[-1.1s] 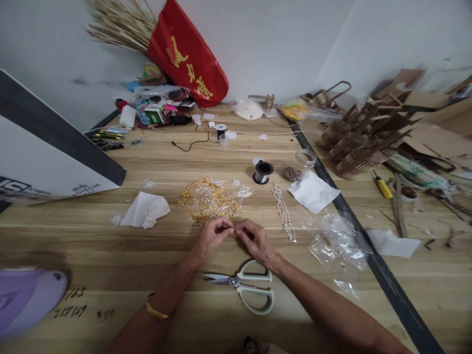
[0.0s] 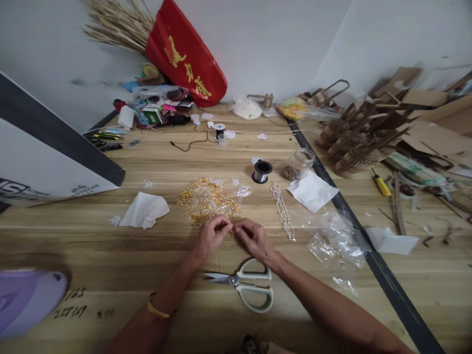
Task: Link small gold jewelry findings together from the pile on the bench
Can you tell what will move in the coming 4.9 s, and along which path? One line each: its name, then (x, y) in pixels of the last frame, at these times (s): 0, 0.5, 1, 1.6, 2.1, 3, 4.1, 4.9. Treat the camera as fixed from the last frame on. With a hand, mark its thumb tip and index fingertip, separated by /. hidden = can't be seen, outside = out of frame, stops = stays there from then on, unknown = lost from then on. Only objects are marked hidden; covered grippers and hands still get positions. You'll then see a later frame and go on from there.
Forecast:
left hand: (232, 226)/(232, 230) (229, 221)/(226, 225) (229, 221)/(227, 226) (235, 227)/(234, 231) (236, 228)/(236, 234) (239, 234)/(238, 234) (239, 231)/(234, 232) (232, 223)/(231, 224)

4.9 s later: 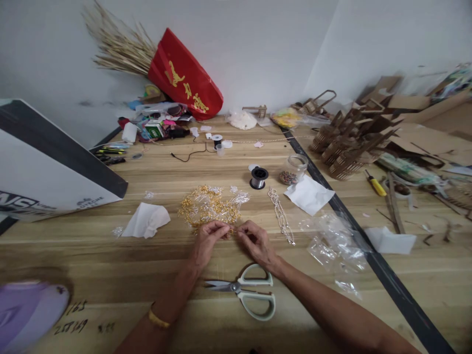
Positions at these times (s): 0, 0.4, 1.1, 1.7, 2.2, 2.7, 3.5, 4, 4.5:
left hand: (231, 228)/(230, 230) (230, 229)/(228, 229) (235, 234)/(233, 235) (234, 234)/(231, 234) (235, 235)/(234, 236) (237, 238)/(237, 238) (240, 240)/(237, 245) (237, 234)/(235, 241) (236, 234)/(234, 242)

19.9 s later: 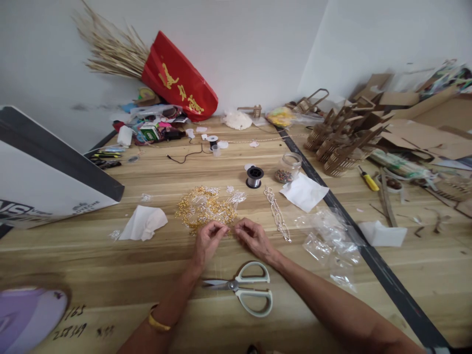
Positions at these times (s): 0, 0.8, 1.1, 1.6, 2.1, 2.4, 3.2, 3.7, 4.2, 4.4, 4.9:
right hand: (236, 230)/(236, 233) (238, 231)/(238, 236) (238, 229)/(238, 234) (236, 231)/(238, 234) (237, 229)/(239, 233) (240, 223)/(241, 223) (249, 227)/(246, 216) (228, 235)/(229, 233) (233, 228)/(232, 224) (233, 227)/(232, 223) (230, 231)/(230, 233)

